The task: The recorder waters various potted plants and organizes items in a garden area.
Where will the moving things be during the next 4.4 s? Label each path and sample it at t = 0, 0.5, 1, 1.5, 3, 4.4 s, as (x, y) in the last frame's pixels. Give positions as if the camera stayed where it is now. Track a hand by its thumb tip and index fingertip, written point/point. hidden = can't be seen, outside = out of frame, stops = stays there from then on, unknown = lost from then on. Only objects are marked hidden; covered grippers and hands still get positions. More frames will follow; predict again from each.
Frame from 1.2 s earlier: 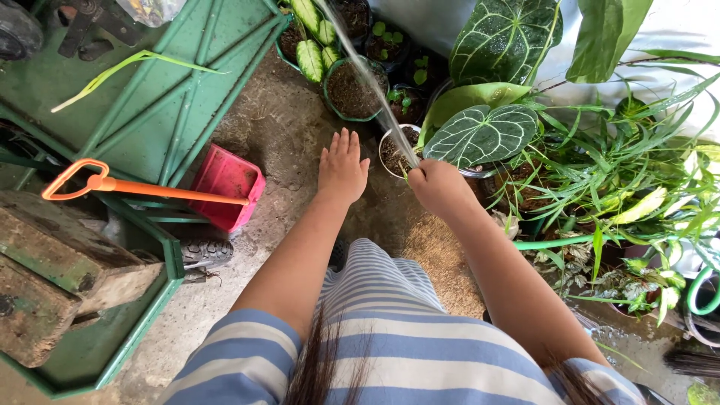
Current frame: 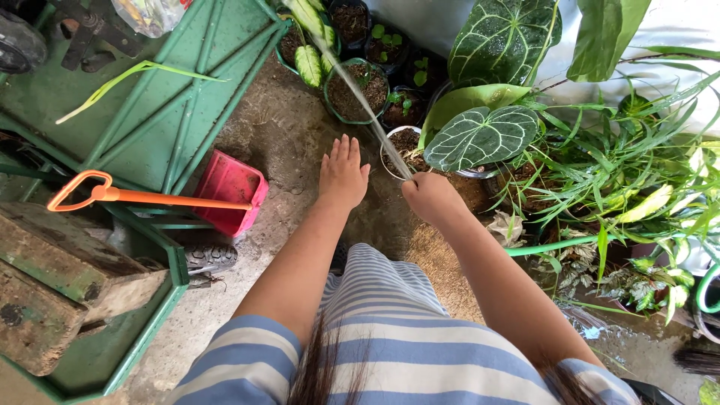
green garden hose: (543, 247) (547, 248) (548, 234) (490, 130) (470, 100) (503, 132)
left hand: (367, 164)/(353, 140) (369, 164)/(356, 139) (362, 139)/(348, 114) (330, 59)/(321, 39) (325, 33)/(317, 14) (370, 50)/(366, 28)
right hand: (409, 188)/(411, 196) (413, 185)/(416, 195) (413, 165)/(416, 180) (377, 83)/(382, 101) (363, 51)/(371, 71) (407, 87)/(413, 107)

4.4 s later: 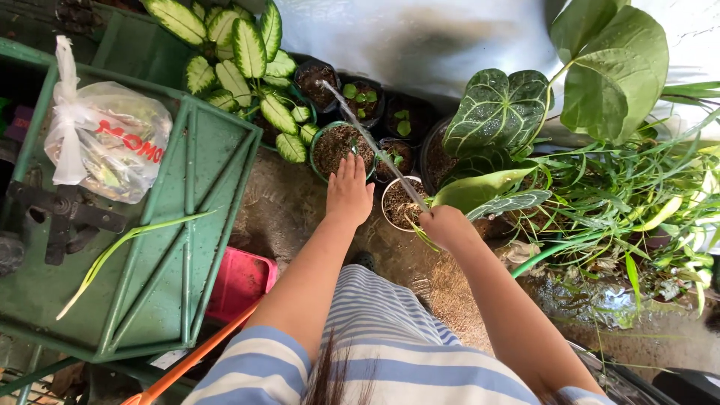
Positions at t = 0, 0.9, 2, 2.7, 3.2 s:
left hand: (372, 183)/(360, 157) (389, 189)/(378, 162) (398, 193)/(389, 166) stops
right hand: (422, 220)/(429, 227) (439, 233)/(442, 238) (453, 230)/(458, 239) (445, 223)/(447, 229) (460, 220)/(462, 235)

